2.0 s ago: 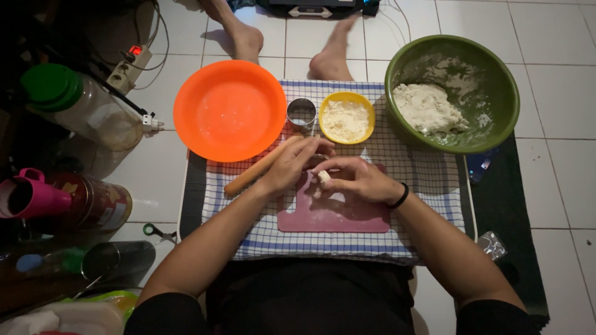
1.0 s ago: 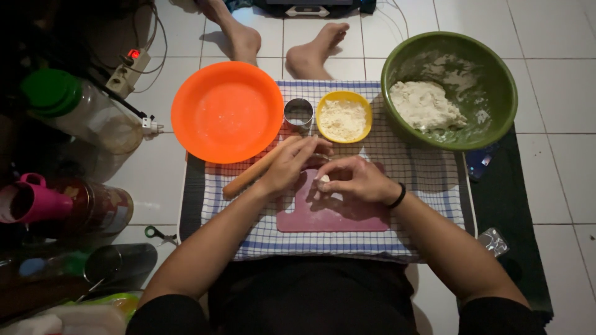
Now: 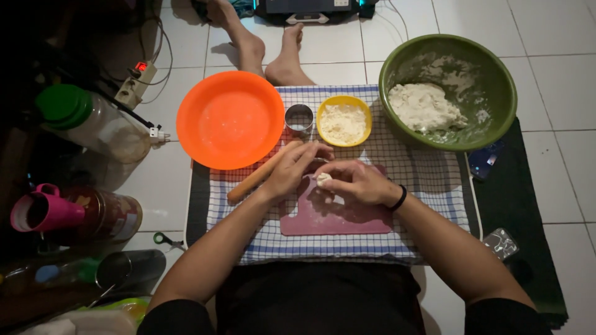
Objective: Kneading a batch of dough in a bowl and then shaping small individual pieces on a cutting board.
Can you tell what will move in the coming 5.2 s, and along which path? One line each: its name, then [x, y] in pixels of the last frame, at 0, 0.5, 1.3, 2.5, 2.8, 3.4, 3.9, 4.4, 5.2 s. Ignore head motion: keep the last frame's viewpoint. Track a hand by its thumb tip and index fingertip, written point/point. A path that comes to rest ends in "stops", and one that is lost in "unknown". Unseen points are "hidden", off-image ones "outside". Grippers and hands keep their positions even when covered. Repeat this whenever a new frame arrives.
right hand: [320, 190]/[312, 180] [325, 196]/[315, 177] [326, 199]/[318, 186] [321, 199]/[309, 183] [326, 192]/[318, 184] [324, 195]/[317, 185] [330, 192]/[323, 179] [322, 200]/[315, 187] [326, 203]/[314, 183]

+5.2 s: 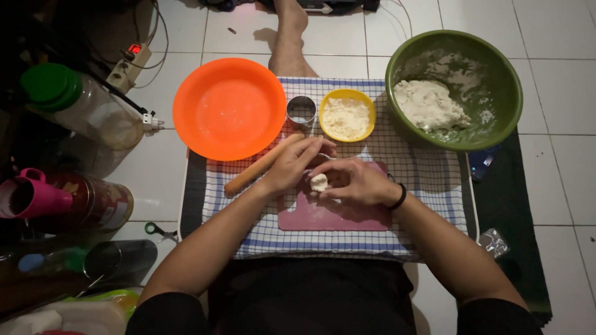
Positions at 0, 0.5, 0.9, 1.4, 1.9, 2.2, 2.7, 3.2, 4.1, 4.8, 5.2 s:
right hand: [327, 199]/[316, 177] [323, 196]/[317, 192] [323, 199]/[318, 183] [322, 192]/[309, 177] [324, 187]/[312, 180] [321, 181]/[313, 183] [322, 192]/[314, 186] [321, 187]/[308, 173] [324, 191]/[314, 189] [323, 189]/[314, 173] [324, 185]/[313, 170]

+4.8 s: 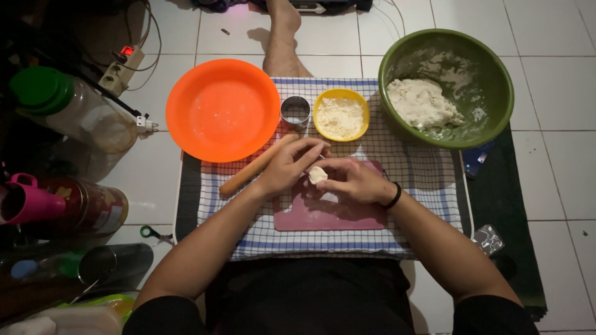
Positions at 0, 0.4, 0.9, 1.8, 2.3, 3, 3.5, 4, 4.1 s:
right hand: [318, 189]/[308, 173] [319, 185]/[308, 170] [319, 187]/[309, 173] [318, 181]/[309, 179] [321, 176]/[309, 173] [320, 183]/[310, 175] [321, 182]/[310, 177] [320, 184]/[308, 175] [320, 187]/[309, 178]

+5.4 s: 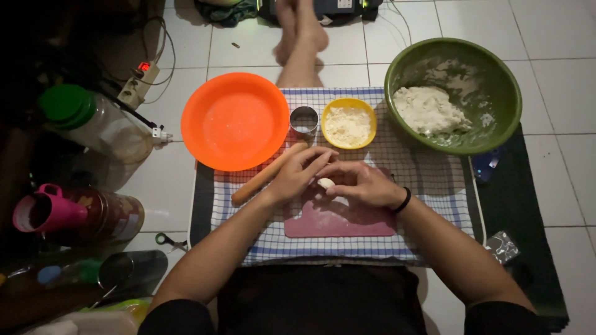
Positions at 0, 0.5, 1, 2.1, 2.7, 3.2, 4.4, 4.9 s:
right hand: [330, 193]/[318, 178] [327, 196]/[316, 189] [330, 191]/[316, 177] [327, 186]/[315, 182] [323, 193]/[311, 189] [329, 190]/[321, 185] [327, 184]/[318, 184] [331, 185]/[316, 179]

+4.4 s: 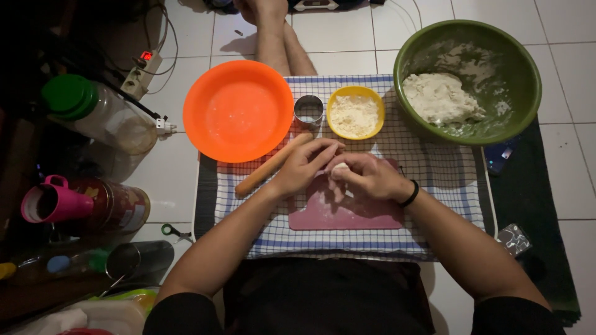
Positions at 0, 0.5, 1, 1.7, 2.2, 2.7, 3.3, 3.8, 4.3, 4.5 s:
left hand: [332, 150]/[343, 146] [332, 150]/[343, 148] [332, 149]/[342, 147] [331, 150]/[341, 148] [331, 153]/[340, 150] [330, 151]/[341, 147] [340, 156]/[343, 139] [342, 165]/[340, 149] [339, 161]/[338, 151] [338, 159]/[337, 150]
right hand: [333, 175]/[323, 175] [337, 176]/[321, 169] [335, 189]/[324, 181] [333, 187]/[323, 176] [332, 195]/[321, 178] [334, 180]/[326, 180] [337, 169]/[333, 158] [336, 175]/[333, 162] [336, 167]/[337, 152] [332, 167]/[334, 152]

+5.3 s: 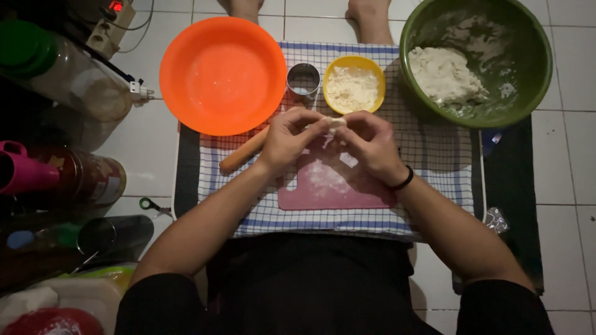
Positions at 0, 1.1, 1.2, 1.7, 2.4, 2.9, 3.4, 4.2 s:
small piece of white dough: [335, 123] [334, 127] [332, 128] [332, 126] [326, 134] [335, 132] [349, 155] [361, 152]
left hand: [326, 123]/[326, 119] [335, 133]/[335, 126] [333, 134]/[332, 128] [330, 130]/[327, 124] [330, 129]/[333, 127] [329, 128]/[329, 126] [326, 118]/[322, 118] [348, 90]/[345, 82]
right hand: [334, 131]/[336, 122] [329, 136]/[331, 132] [330, 138]/[332, 136] [326, 138]/[327, 128] [321, 155]/[320, 134] [330, 141]/[331, 147] [357, 163]/[360, 163] [364, 157]/[367, 167]

